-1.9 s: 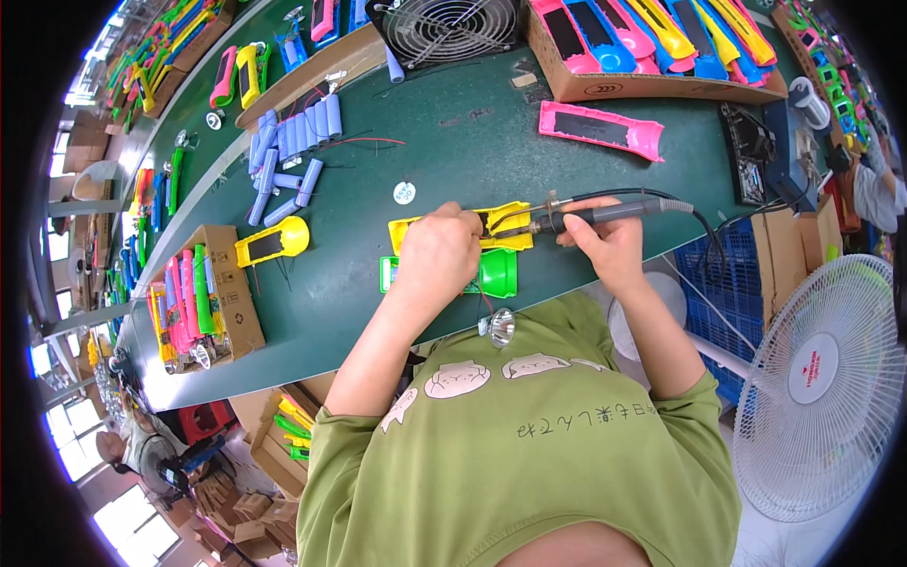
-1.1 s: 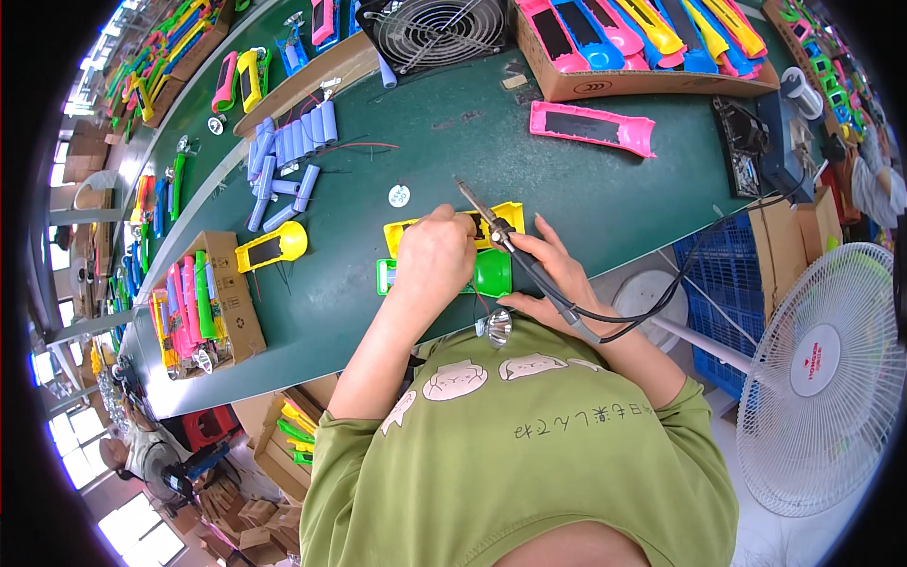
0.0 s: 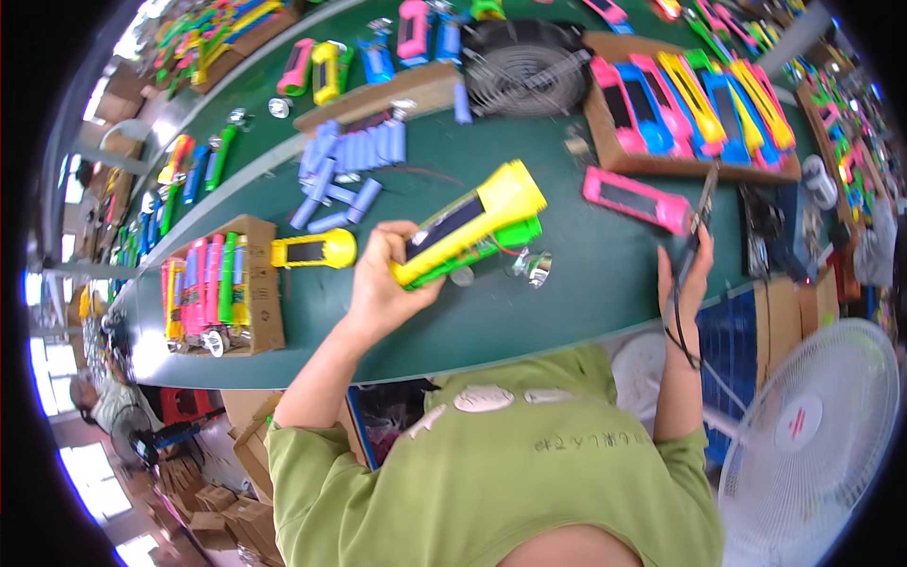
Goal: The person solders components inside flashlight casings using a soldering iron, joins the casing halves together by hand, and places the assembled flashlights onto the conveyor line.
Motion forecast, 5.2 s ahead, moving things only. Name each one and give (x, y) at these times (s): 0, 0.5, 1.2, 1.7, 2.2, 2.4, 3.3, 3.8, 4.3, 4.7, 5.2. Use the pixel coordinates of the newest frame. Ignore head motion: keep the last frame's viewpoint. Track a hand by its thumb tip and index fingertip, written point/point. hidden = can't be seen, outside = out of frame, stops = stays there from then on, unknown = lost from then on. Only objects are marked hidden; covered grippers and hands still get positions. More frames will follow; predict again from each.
soldering iron: (692, 244) (678, 278) (659, 271) (652, 272) (623, 278) (608, 282) (597, 276) (591, 276) (612, 312) (604, 303) (600, 294)
yellow flashlight casing half: (468, 223) (237, 115) (279, 106) stops
green flashlight casing half: (479, 249) (248, 116) (292, 110) stops
pink flashlight casing half: (636, 200) (636, 200) (629, 201) (631, 210) (574, 231) (565, 239) (523, 276) (521, 275) (530, 277) (535, 278) (539, 276)
blue flashlight casing half: (448, 38) (448, 38) (470, 20) (526, 141) (515, 297) (480, 302) (496, 310) (496, 310) (496, 310) (496, 310) (504, 313)
left hand: (433, 268)/(394, 251) (255, 137)/(234, 147) (474, 44)/(456, 37) (441, 176)/(459, 119) (510, 307)/(526, 270) (535, 286)/(545, 269) (475, 264)/(477, 263) (475, 262)/(477, 264) (475, 263)/(476, 267) (479, 271)/(481, 267) (505, 323)/(510, 318)
right hand: (662, 251)/(699, 226) (667, 266)/(683, 248) (657, 270)/(663, 253) (653, 276)/(654, 251) (611, 277)/(618, 252) (601, 287)/(599, 257) (574, 272)/(571, 266) (565, 275)/(562, 265) (585, 314)/(601, 289) (574, 313)/(597, 275) (576, 306)/(593, 270)

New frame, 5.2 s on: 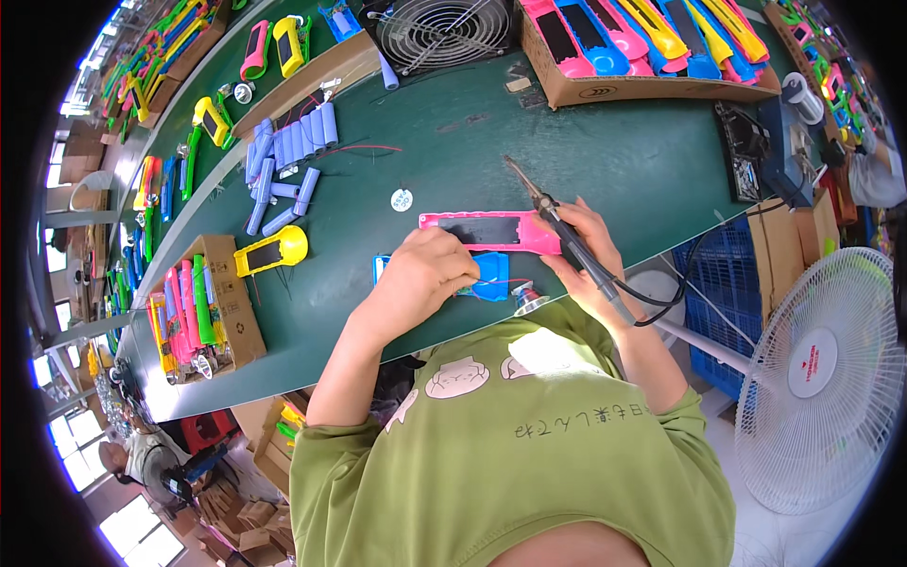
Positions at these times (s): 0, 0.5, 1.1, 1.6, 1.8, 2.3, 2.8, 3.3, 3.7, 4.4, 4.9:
soldering iron: (570, 238) (567, 238) (566, 235) (559, 242) (558, 249) (597, 228) (590, 232) (526, 266) (528, 263) (628, 234) (636, 236)
pink flashlight casing half: (489, 231) (488, 229) (490, 228) (479, 231) (470, 235) (481, 232) (480, 233) (484, 232) (481, 232) (475, 235) (231, 69)
blue flashlight casing half: (468, 276) (475, 274) (475, 274) (471, 275) (474, 277) (474, 277) (474, 277) (474, 277) (474, 277) (479, 258) (254, 86)
left hand: (469, 287)/(472, 280) (464, 293)/(473, 280) (469, 294)/(469, 284) (485, 256)/(487, 251) (474, 243)/(480, 236) (471, 235)/(473, 233) (473, 236)/(473, 234) (473, 238)/(474, 232) (471, 237)/(472, 228) (426, 267)/(412, 242) (245, 117)/(208, 127)
right hand: (546, 256)/(556, 214) (545, 252)/(554, 212) (544, 249)/(555, 208) (537, 258)/(545, 215) (535, 265)/(541, 223) (574, 232)/(576, 216) (564, 236)/(565, 224) (502, 311)/(516, 243) (498, 309)/(511, 239) (584, 246)/(617, 206) (622, 225)/(626, 210)

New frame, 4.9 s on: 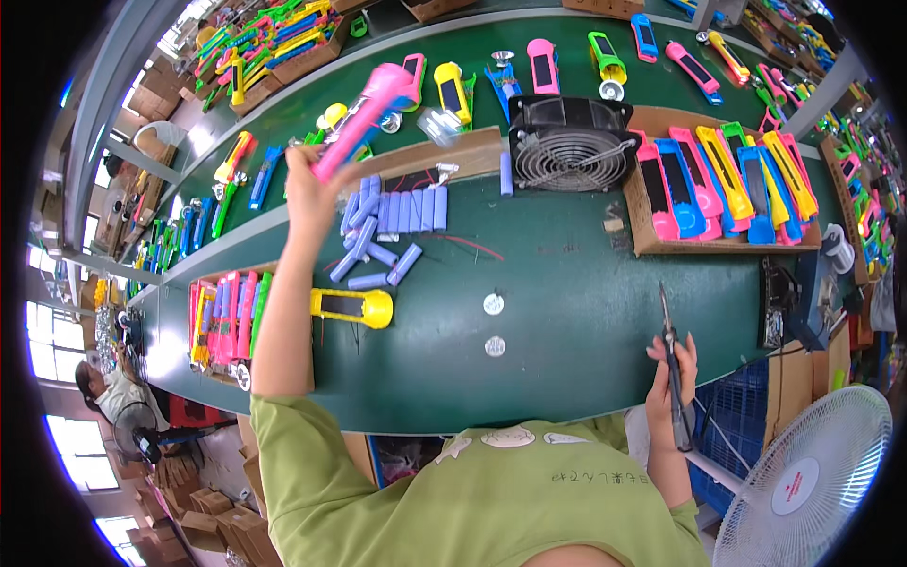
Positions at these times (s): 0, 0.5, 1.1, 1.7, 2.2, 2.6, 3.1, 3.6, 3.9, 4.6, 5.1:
soldering iron: (673, 369) (660, 362) (651, 367) (793, 232) (811, 220) (833, 212) (646, 361) (614, 391) (615, 353) (615, 350) (634, 373)
pink flashlight casing half: (360, 120) (365, 70) (420, 71) stops
blue flashlight casing half: (368, 139) (373, 79) hidden hidden hidden hidden hidden hidden hidden hidden hidden
blue flashlight casing half: (505, 88) (505, 88) (525, 62) (485, 49) (516, 381) (530, 380) (505, 393) (521, 391) stops
yellow flashlight casing half: (791, 173) (791, 173) (791, 173) (791, 173) (778, 158) (788, 165) (589, 326) (552, 358) (545, 357) (546, 357) (554, 360)
left hand: (353, 167)/(314, 162) (369, 94)/(341, 92) (533, 93)/(501, 71) (433, 103)/(432, 58) (480, 385)/(506, 356) (516, 384)/(531, 373) (538, 390)/(548, 385) (496, 350)/(501, 347) (500, 351)/(503, 349) stops
right hand: (663, 358)/(670, 346) (654, 364)/(664, 351) (640, 363)/(653, 348) (785, 227)/(803, 204) (797, 199)/(810, 180) (811, 197)/(815, 184) (634, 356)/(639, 340) (595, 387)/(599, 370) (596, 353)/(594, 345) (587, 351)/(584, 343) (613, 373)/(620, 355)

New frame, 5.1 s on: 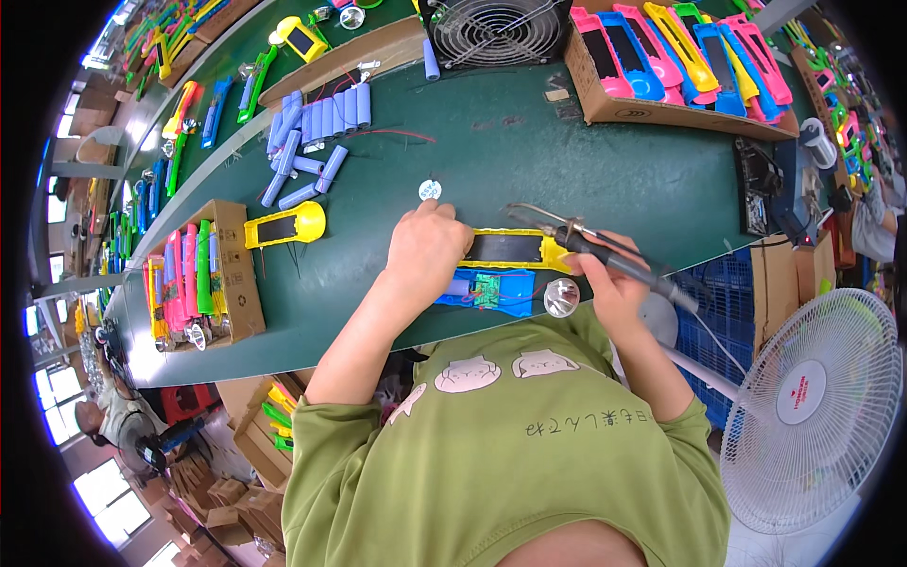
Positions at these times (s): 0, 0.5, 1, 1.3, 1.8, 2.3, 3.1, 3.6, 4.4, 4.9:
soldering iron: (604, 255) (593, 245) (594, 249) (591, 236) (619, 257) (608, 242) (544, 283) (572, 271) (655, 251) (652, 249)
blue flashlight casing half: (479, 289) (479, 289) (462, 285) (464, 281) (490, 287) (490, 287) (493, 286) (478, 269) (286, 4) (308, 10)
yellow flashlight casing half: (510, 249) (514, 247) (510, 248) (509, 237) (500, 246) (504, 242) (511, 241) (492, 241) outside (286, 11)
left hand: (454, 250)/(455, 248) (454, 246)/(453, 246) (499, 282)/(510, 258) (495, 277)/(507, 261) (488, 251)/(489, 250) (488, 248)/(488, 248) (488, 249)/(487, 246) (437, 289)/(438, 232) (275, 42)/(240, 44) (280, 36)/(259, 47)
right hand: (579, 257)/(585, 236) (572, 276)/(578, 236) (570, 274)/(575, 237) (564, 262)/(575, 222) (587, 263)/(596, 241) (581, 248)/(582, 233) (525, 310)/(538, 251) (540, 297)/(559, 242) (645, 242)/(651, 225) (640, 244)/(649, 229)

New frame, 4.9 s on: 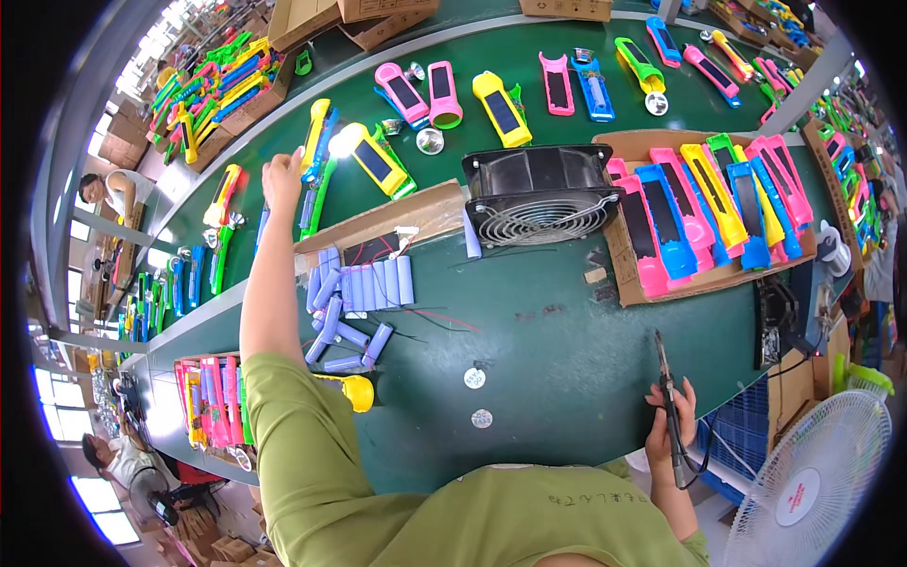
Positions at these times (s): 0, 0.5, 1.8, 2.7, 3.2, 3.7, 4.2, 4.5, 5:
soldering iron: (670, 411) (684, 410) (677, 396) (605, 416) (599, 412) (631, 425) (613, 445) (631, 425) (625, 428)
yellow flashlight casing half: (313, 133) hidden (347, 220) stops
green flashlight casing half: (317, 196) (298, 154) (521, 455) (518, 462) (518, 462) (518, 462) (518, 462) (518, 462) (524, 455)
yellow flashlight casing half: (767, 210) (767, 210) (592, 373) (537, 413) (531, 410) (550, 408) (533, 418) (553, 413) (543, 419)
left hand: (309, 156)/(287, 163) (292, 202)/(270, 180) (528, 473)/(532, 473) (493, 411)/(493, 410) (488, 409)/(488, 407) (500, 398)/(489, 399) (475, 413)/(473, 415) (500, 412)/(500, 407) (525, 458)/(535, 452)
right hand: (661, 406)/(670, 394) (670, 396)/(683, 386) (646, 407)/(664, 383) (592, 416)/(591, 406) (573, 415)/(570, 406) (599, 427)/(604, 410) (585, 452)/(606, 422) (605, 438)/(624, 413) (597, 440)/(614, 414)

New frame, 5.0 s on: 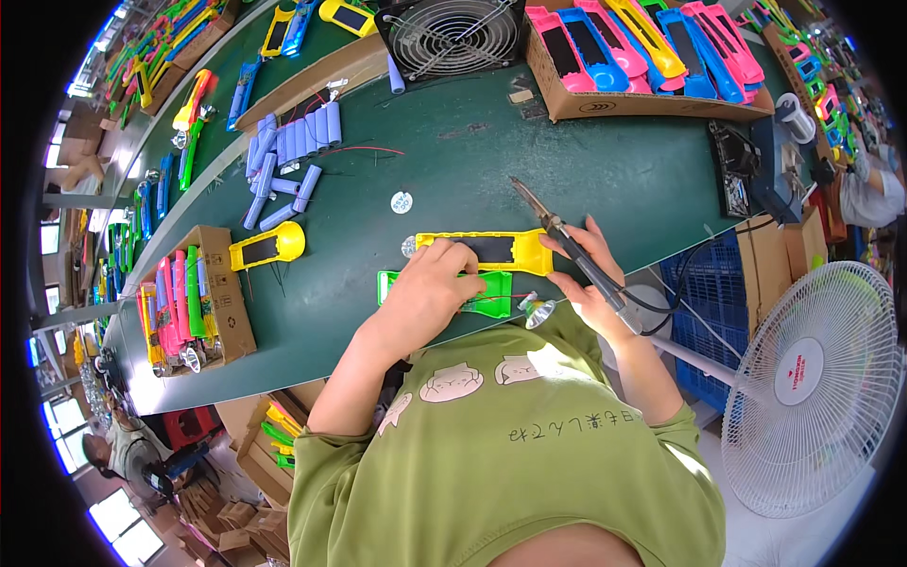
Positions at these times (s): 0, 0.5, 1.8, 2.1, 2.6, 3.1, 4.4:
soldering iron: (580, 257) (571, 266) (587, 274) (521, 278) (568, 262) (647, 241) (727, 176)
green flashlight casing half: (468, 293) (472, 290) (472, 290) (471, 289) (461, 264) (373, 171) (254, 60)
yellow flashlight casing half: (485, 251) (461, 251) (471, 246) (471, 244) (466, 240) (366, 144) (244, 58)
blue flashlight casing half: (242, 92) (242, 92) (242, 92) (242, 92) (242, 92) (242, 92) (340, 81)
left hand: (468, 296)/(478, 286) (467, 259)/(473, 254) (464, 250)/(465, 250) (469, 261)/(466, 252) (423, 287)/(412, 238) (333, 199)/(295, 181) (303, 142)/(290, 91)
right hand: (551, 276)/(563, 235) (543, 274)/(548, 245) (555, 282)/(570, 253) (502, 314)/(509, 254) (532, 287)/(549, 239) (625, 237)/(636, 213) (709, 150)/(723, 137)

